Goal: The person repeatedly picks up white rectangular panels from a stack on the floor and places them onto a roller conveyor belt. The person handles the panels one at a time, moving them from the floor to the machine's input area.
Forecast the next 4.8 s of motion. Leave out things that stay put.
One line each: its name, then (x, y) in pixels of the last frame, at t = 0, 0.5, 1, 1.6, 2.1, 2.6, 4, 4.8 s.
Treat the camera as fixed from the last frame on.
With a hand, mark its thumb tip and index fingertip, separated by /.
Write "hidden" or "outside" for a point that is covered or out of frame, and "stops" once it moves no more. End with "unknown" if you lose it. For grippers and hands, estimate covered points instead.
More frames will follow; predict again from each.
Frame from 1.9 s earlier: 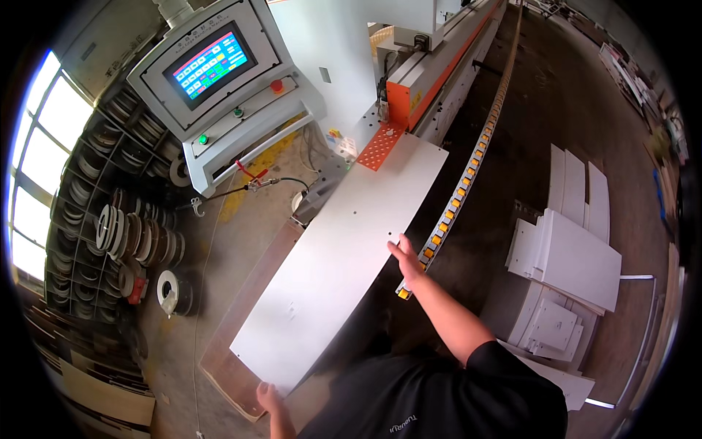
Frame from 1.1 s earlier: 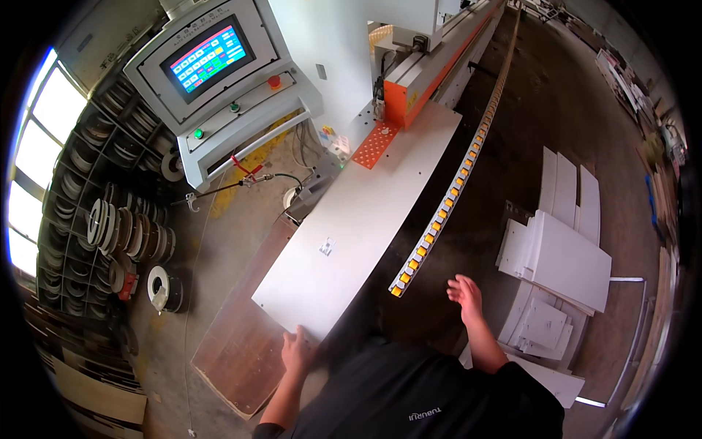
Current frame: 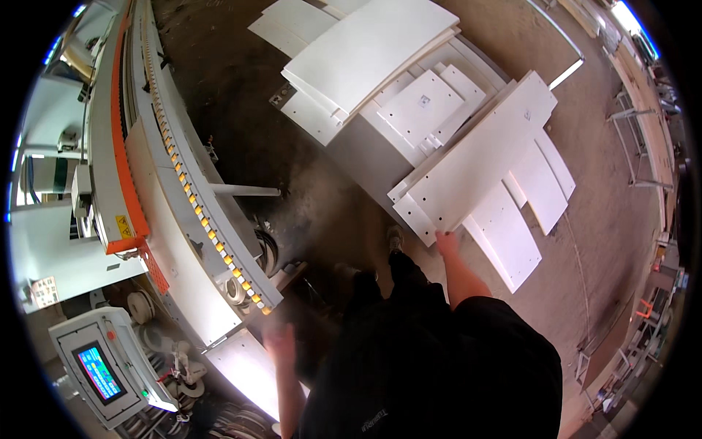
long white drilled panel: (483, 156) (489, 154) (514, 170) (430, 260) (287, 343) (210, 391) (187, 392) (182, 366)
left hand: (292, 328)/(277, 318) (334, 344)/(333, 338) (366, 273)/(365, 267) (287, 313)/(295, 313) (262, 366)/(270, 364) (321, 411)/(325, 409) (343, 414)/(340, 415) (325, 398)/(322, 400)
right hand: (436, 230)/(445, 231) (447, 224)/(447, 228) (419, 255)/(410, 255) (456, 223)/(448, 228) (404, 216)/(399, 220) (265, 271)/(270, 271) (222, 324)/(226, 306) (200, 292)/(202, 280)

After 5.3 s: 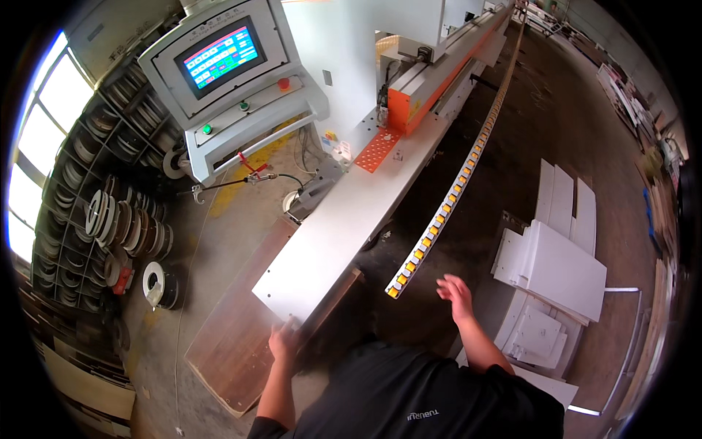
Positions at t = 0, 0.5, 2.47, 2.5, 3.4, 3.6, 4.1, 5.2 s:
long white drilled panel: (359, 201) (389, 189) (551, 163) (551, 163) hidden hidden hidden hidden
long white drilled panel: (543, 386) (543, 386) (550, 399) (551, 399) (489, 354) (473, 334) (366, 275) (319, 256)
left hand: (298, 330)/(292, 319) (320, 295)/(315, 282) (450, 357)/(451, 349) (453, 355)/(454, 347) (332, 289)/(332, 300) (293, 304)/(298, 315) (246, 356)/(249, 358) (244, 377)/(242, 374)
right hand: (450, 282)/(446, 277) (443, 382)/(445, 381) (435, 380)/(425, 376) (434, 379)/(423, 375) (480, 374)/(473, 374) (488, 345)/(482, 346) (409, 264)/(408, 267) (360, 248)/(362, 241)

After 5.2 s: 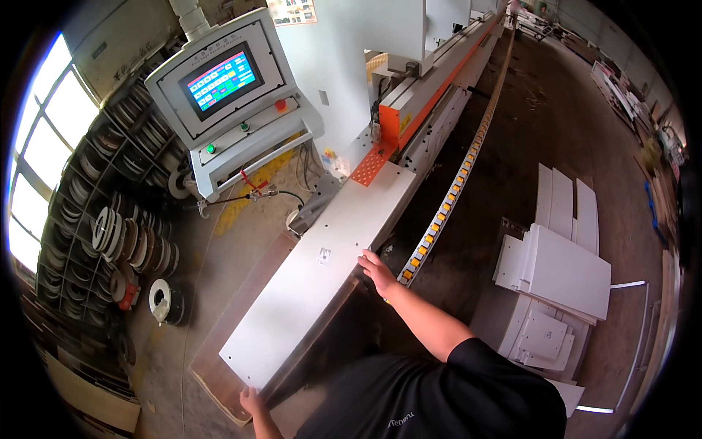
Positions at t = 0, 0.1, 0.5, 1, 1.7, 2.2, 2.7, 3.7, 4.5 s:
long white drilled panel: (318, 263) (321, 261) (324, 256) (341, 232) (367, 207) (436, 192) (436, 192) (436, 192) hidden
long white drilled panel: (565, 395) (565, 395) (565, 395) (565, 395) (565, 395) (565, 395) (549, 392) (581, 406) (542, 351)
left hand: (250, 386)/(248, 383) (253, 387)/(253, 386) (254, 388)/(255, 386) (286, 368)/(283, 362) (332, 328)/(327, 318) (353, 305)/(349, 294) (369, 357)/(373, 351) (438, 347)/(438, 341) (332, 297)/(335, 306)
right hand: (360, 257)/(362, 252) (360, 260)/(364, 253) (358, 261)/(361, 251) (389, 221)/(387, 216) (453, 354)/(450, 356) (444, 382)/(436, 387) (452, 393)/(446, 392) (461, 385)/(453, 379) (492, 376)/(485, 375)

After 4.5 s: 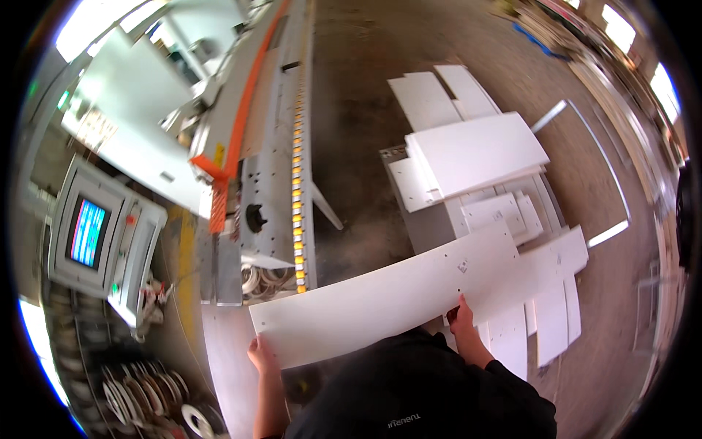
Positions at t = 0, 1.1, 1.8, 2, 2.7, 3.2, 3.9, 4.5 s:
long white drilled panel: (389, 299) (190, 345) (210, 325) (212, 323) (221, 320) (217, 318) (220, 312) (223, 276)
left hand: (260, 334)/(269, 339) (259, 377)/(240, 376) (269, 289)/(255, 280) (250, 304)/(229, 301) (235, 305)/(232, 305) (246, 310)/(232, 302) (276, 308)/(251, 298) (264, 275)/(242, 263)
right hand: (462, 293)/(457, 296) (308, 294)/(309, 296) (400, 296)/(400, 296) (406, 302)/(407, 301) (409, 305)/(410, 304) (408, 307)/(410, 304) (421, 317)/(425, 316) (419, 312)/(421, 311)

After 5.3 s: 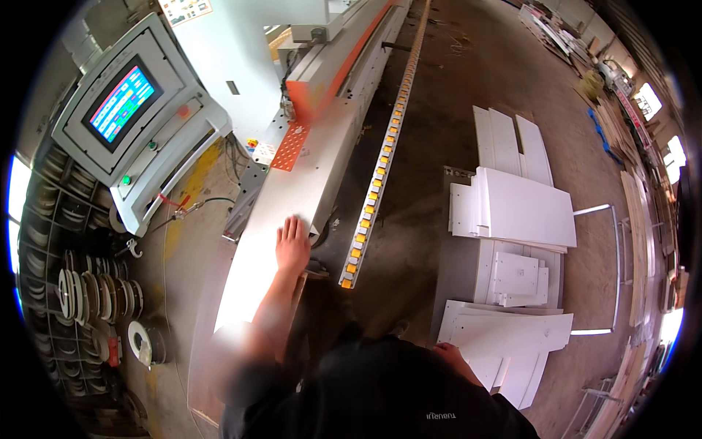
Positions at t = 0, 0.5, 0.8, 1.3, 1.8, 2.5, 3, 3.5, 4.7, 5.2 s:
long white drilled panel: (294, 195) (293, 190) (320, 175) (370, 157) (370, 157) (370, 157) hidden hidden hidden hidden
long white drilled panel: (508, 329) (508, 329) (508, 329) (508, 329) (518, 334) (513, 338) (458, 329) (404, 302) (272, 269) (271, 247)
left hand: (307, 240)/(299, 220) (288, 292)/(277, 274) (294, 265)/(286, 249) (368, 293)/(373, 286) (340, 342)/(339, 335) (413, 319)/(411, 316) (324, 293)/(326, 300) (246, 351)/(253, 355) (314, 268)/(296, 250) (304, 250)/(286, 232)
right hand: (432, 349)/(433, 346) (418, 317)/(418, 317) (417, 332)/(416, 333) (434, 360)/(429, 363) (451, 350)/(440, 353) (441, 347)/(432, 344) (465, 349)/(459, 348) (448, 291)/(443, 296) (435, 315)/(432, 317) (434, 346)/(432, 349)

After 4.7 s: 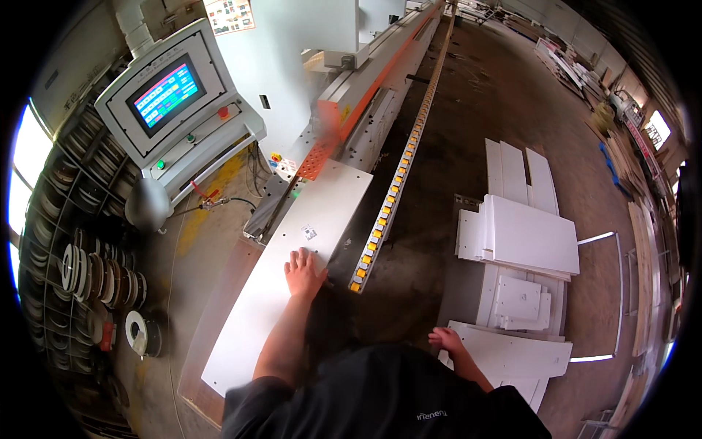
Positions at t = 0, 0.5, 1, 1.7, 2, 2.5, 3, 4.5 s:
long white drilled panel: (287, 263) (289, 244) (292, 237) (317, 202) (321, 198) (330, 186) (368, 176) (479, 142)
left hand: (325, 271)/(310, 253) (318, 254)/(303, 236) (319, 250)/(305, 233) (337, 225)/(325, 208) (307, 290)/(301, 272) (305, 277)/(301, 261) (335, 251)/(339, 239) (443, 343)/(441, 337)
right hand: (436, 328)/(433, 330) (433, 362)/(431, 365) (429, 342)/(428, 346) (435, 365)/(435, 364) (435, 363)/(436, 364) (421, 334)/(420, 335) (434, 367)/(430, 371) (435, 363)/(426, 362)

